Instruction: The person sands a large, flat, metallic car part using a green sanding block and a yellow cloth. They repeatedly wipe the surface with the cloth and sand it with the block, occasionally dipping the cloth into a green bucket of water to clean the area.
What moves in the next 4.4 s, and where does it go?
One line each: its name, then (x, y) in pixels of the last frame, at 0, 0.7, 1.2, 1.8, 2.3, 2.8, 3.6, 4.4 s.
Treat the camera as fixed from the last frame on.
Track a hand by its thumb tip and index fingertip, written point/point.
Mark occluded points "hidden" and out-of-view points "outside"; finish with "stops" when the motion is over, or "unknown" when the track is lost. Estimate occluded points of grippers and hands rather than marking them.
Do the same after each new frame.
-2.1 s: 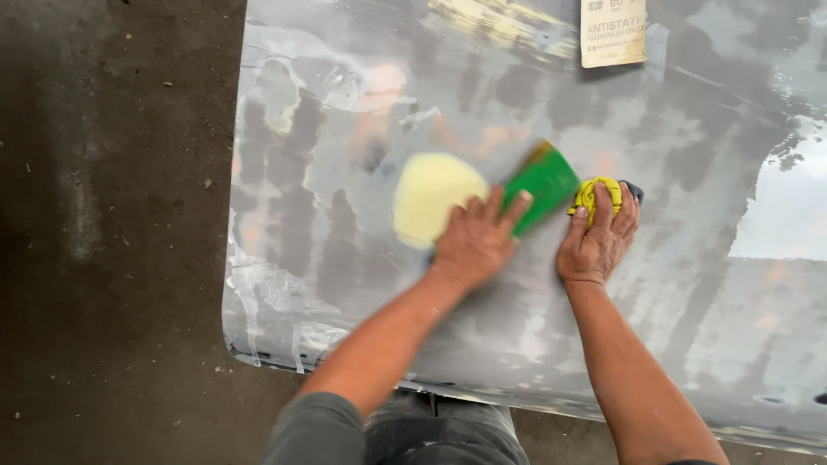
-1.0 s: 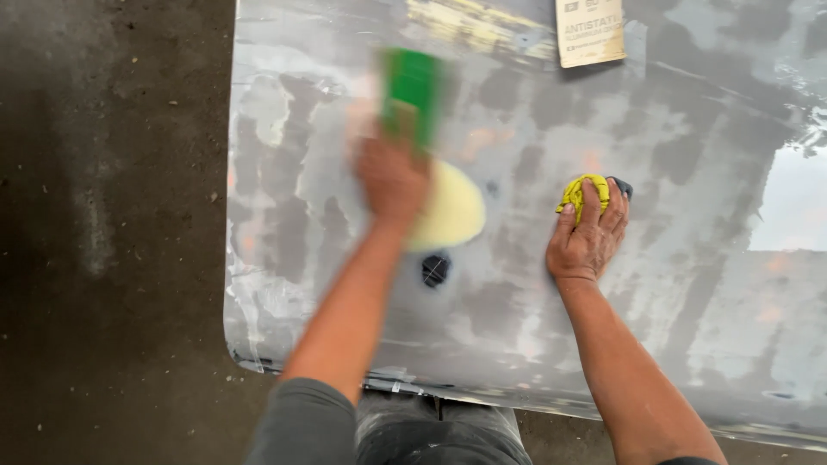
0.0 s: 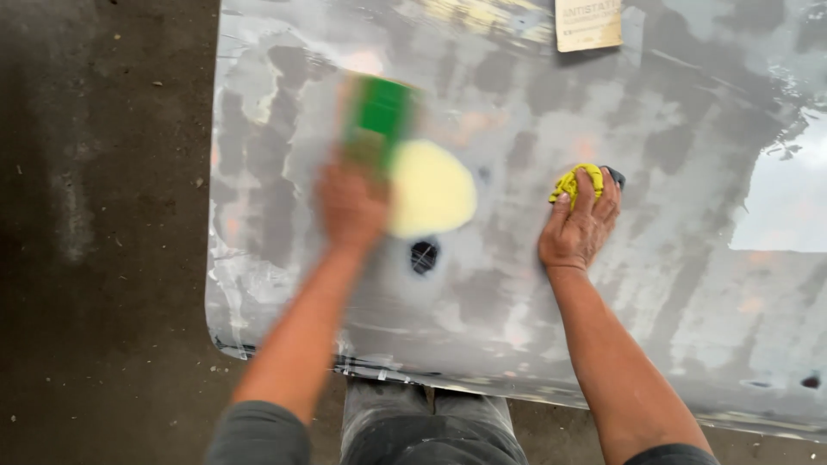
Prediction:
green sanding block: (372, 145) (462, 205) (491, 212) (390, 185) (276, 143) (521, 241) (231, 261) (264, 242)
yellow and grey cloth: (584, 186) (583, 187) (585, 190) (640, 218) (640, 218) (641, 219) (314, 264) (326, 206)
left hand: (386, 178)/(367, 134) (456, 246)/(459, 199) (494, 247)/(487, 202) (414, 210)/(385, 174) (311, 161)/(258, 129) (508, 270)/(527, 229) (267, 273)/(217, 249) (297, 264)/(254, 233)
right hand: (564, 196)/(580, 171) (566, 196)/(579, 171) (569, 198)/(577, 176) (620, 221)/(648, 203) (625, 223)/(647, 203) (626, 222)/(653, 202) (326, 294)/(295, 272) (341, 240)/(309, 215)

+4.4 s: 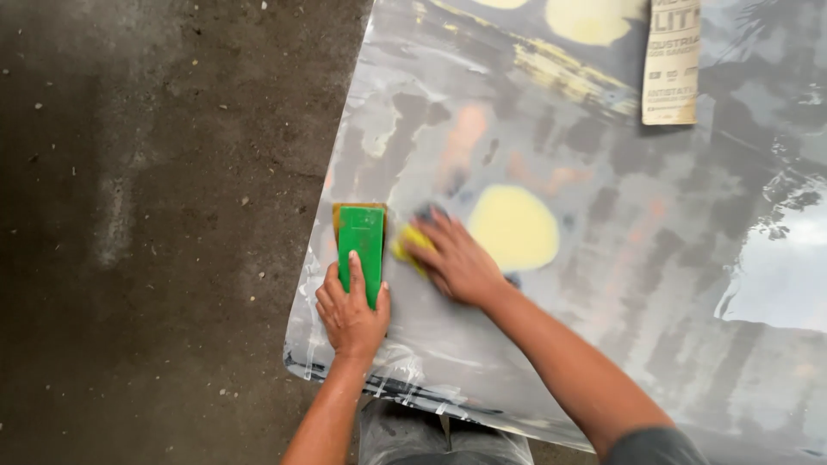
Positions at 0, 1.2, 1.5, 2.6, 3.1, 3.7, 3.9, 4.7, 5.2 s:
green sanding block: (359, 264) (576, 275) (401, 134) (497, 238) (572, 298) (504, 326) (406, 299) (268, 308) (290, 297)
yellow and grey cloth: (421, 236) (652, 259) (638, 256) (646, 267) (654, 263) (650, 268) (633, 302) (417, 360) (329, 334)
left hand: (385, 287)/(353, 254) (561, 310)/(579, 267) (437, 157)/(407, 115) (496, 268)/(498, 229) (561, 331)/(569, 288) (503, 360)/(502, 316) (415, 327)/(401, 286) (293, 334)/(259, 297) (309, 324)/(280, 287)
right hand: (429, 269)/(406, 243) (622, 266)/(645, 244) (618, 265)/(642, 242) (636, 268)/(645, 246) (637, 269)/(644, 249) (619, 271)/(643, 250) (603, 306)/(644, 284) (415, 378)/(407, 362) (319, 372)/(308, 342)

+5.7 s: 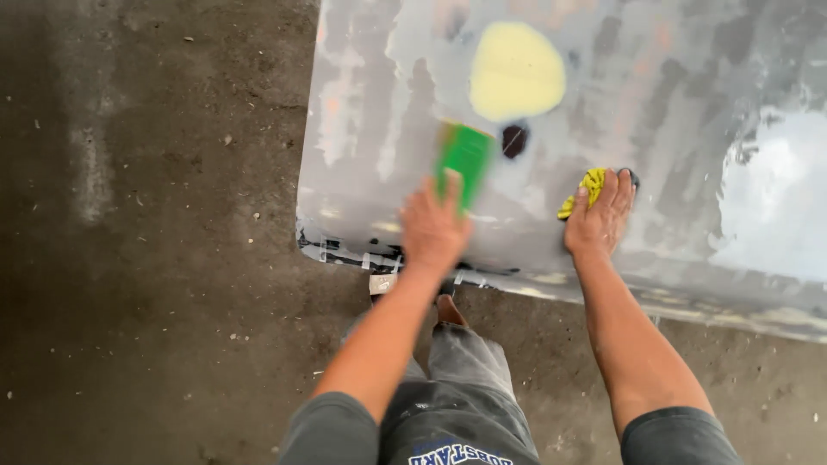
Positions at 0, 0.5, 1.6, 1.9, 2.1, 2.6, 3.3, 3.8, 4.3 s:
green sanding block: (454, 185) (388, 140) (315, 98) (489, 168) (402, 73) (447, 130) (438, 100) (481, 171) (407, 65)
yellow and grey cloth: (597, 191) (596, 186) (591, 181) (565, 114) (558, 117) (572, 112) stops
left hand: (468, 217)/(453, 171) (409, 161)/(372, 125) (347, 123)/(301, 93) (483, 205)/(480, 155) (411, 123)/(398, 71) (435, 179)/(446, 131) (428, 150)/(438, 106) (469, 216)/(483, 171) (412, 121)/(402, 66)
right hand: (581, 191)/(611, 170) (576, 191)/(601, 166) (571, 183)/(600, 159) (545, 123)/(563, 99) (547, 117)/(562, 95) (561, 112)/(585, 91) stops

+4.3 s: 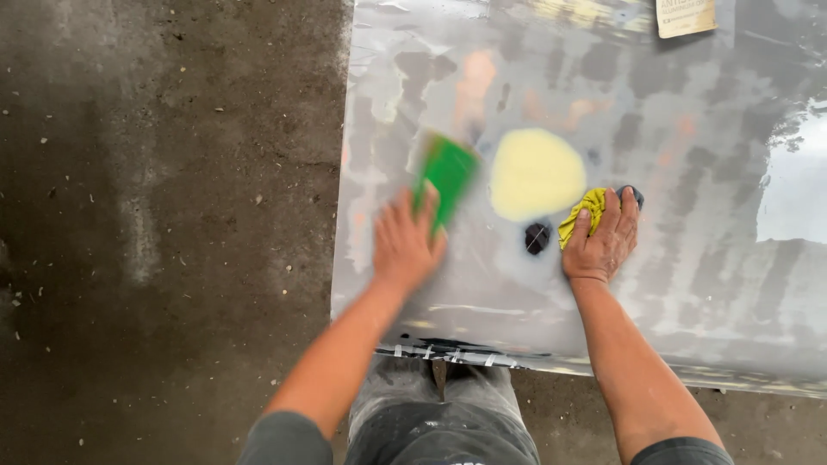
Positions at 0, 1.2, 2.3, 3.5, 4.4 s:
green sanding block: (433, 194) (513, 272) (588, 141) (788, 252) (652, 244)
yellow and grey cloth: (598, 212) (490, 207) (423, 143) (434, 145) (443, 169)
left hand: (439, 229)/(427, 185) (445, 223)/(409, 187) (451, 159)/(437, 127) (452, 159)/(438, 128) (463, 187)/(458, 156)
right hand: (583, 212)/(610, 191) (513, 221)/(554, 182) (569, 155)/(573, 111) (763, 232)/(818, 227) (614, 248)/(659, 220)

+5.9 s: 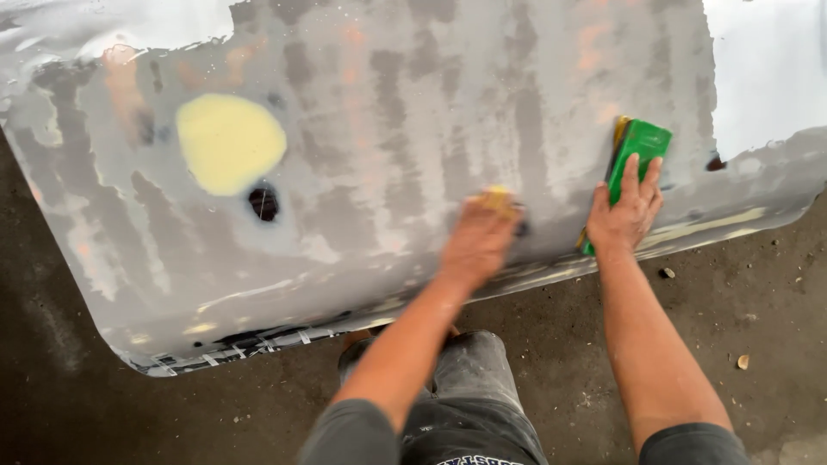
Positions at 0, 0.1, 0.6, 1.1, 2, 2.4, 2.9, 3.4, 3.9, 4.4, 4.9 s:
green sanding block: (628, 183) (594, 185) (490, 198) (362, 239) (544, 155) (689, 159) (630, 192) (462, 250) (613, 180) (697, 159) (468, 204)
yellow and grey cloth: (499, 211) (399, 206) (256, 242) (261, 239) (359, 160) (364, 161) (362, 183) (364, 191) (365, 190) (365, 191) (364, 182)
left hand: (497, 229)/(521, 202) (415, 225)/(414, 193) (282, 245)/(257, 225) (284, 245)/(256, 224) (384, 166)/(359, 142) (389, 168)/(365, 143) (381, 198)/(362, 171) (385, 204)/(365, 179) (387, 203)/(367, 177) (388, 202)/(368, 175) (384, 195)/(365, 167)
right hand: (601, 187)/(633, 154) (564, 188)/(597, 154) (467, 222)/(492, 172) (361, 261)/(341, 228) (535, 181)/(540, 141) (654, 166)/(696, 129) (595, 206)/(624, 168) (452, 265)/(448, 230) (580, 186)/(609, 151) (670, 155)/(711, 119) (459, 226)/(445, 190)

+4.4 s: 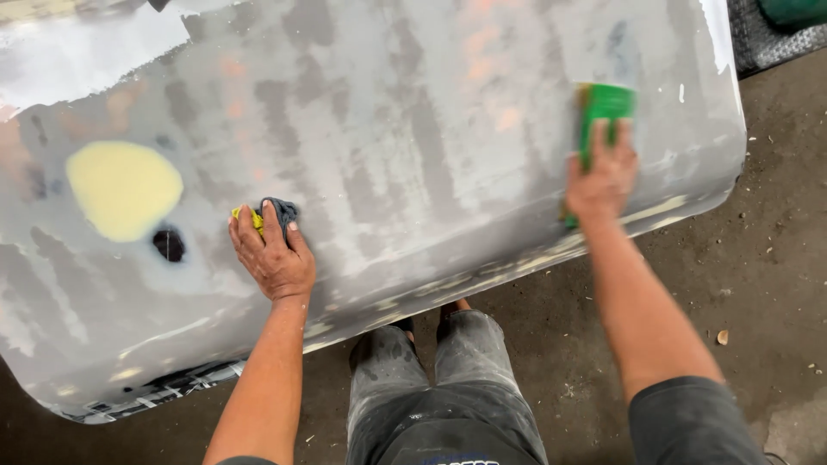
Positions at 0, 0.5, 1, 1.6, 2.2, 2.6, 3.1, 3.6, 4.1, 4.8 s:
green sanding block: (598, 152) (374, 219) (499, 129) (598, 77) (619, 23) (310, 123) outside outside (434, 150) (435, 67)
yellow and grey cloth: (265, 217) (263, 208) (262, 201) (265, 188) (273, 147) (270, 150) stops
left hand: (292, 225)/(265, 201) (288, 218)/(261, 193) (290, 208)/(260, 185) (296, 194)/(267, 169) (301, 158)/(274, 130) (298, 160)/(270, 132) stops
right hand: (574, 150)/(605, 111) (368, 242)/(349, 207) (467, 148)/(493, 105) (569, 88)/(604, 46) (591, 27)/outside (318, 154)/(285, 116) outside (424, 28)/outside (445, 177)/(403, 164) (437, 93)/(409, 66)

